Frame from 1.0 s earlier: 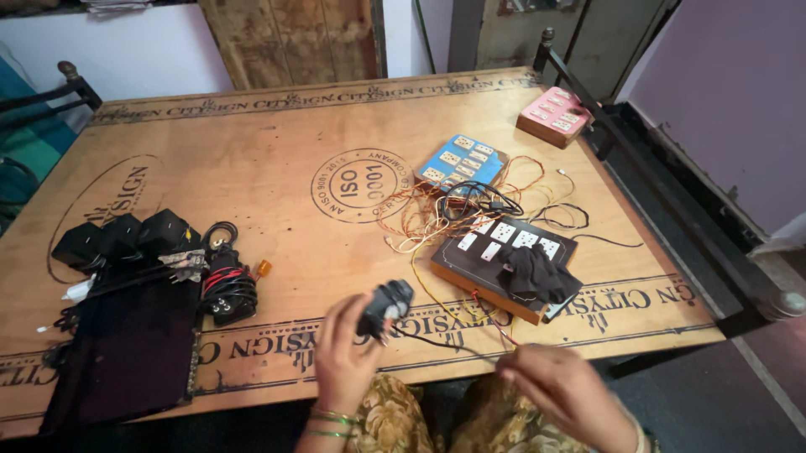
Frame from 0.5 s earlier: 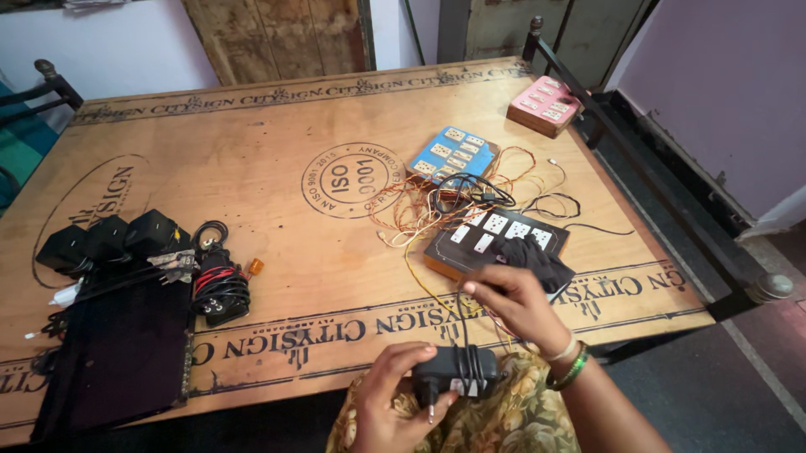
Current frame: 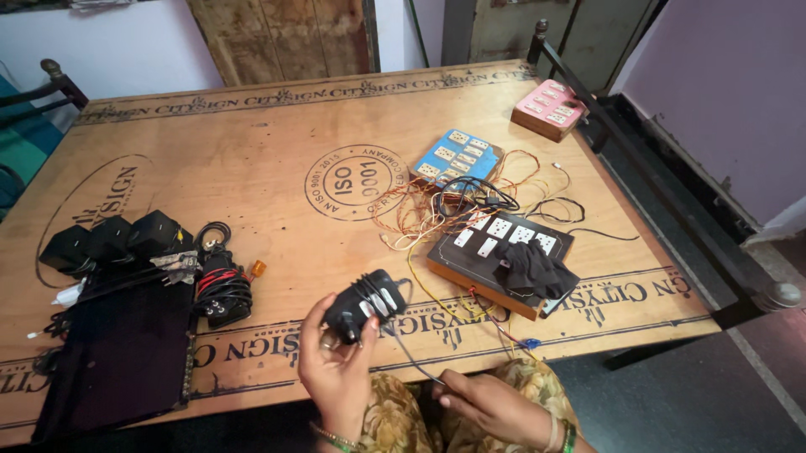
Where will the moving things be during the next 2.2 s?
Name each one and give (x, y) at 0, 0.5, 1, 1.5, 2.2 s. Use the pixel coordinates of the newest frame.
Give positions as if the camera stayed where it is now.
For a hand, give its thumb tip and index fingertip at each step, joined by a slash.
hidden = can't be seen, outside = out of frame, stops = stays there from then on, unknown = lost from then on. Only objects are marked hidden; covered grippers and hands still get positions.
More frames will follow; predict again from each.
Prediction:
black power adapter with cord: (364, 306) (418, 339) (470, 391) (384, 323) (450, 381)
left hand: (370, 322)/(331, 295) (410, 362)/(404, 324) (467, 412)/(453, 364) (392, 341)/(364, 312) (440, 394)/(430, 343)
right hand: (444, 403)/(443, 399) (512, 337)/(516, 328) (455, 332)/(453, 347) (443, 413)/(451, 407) (480, 338)/(472, 335)

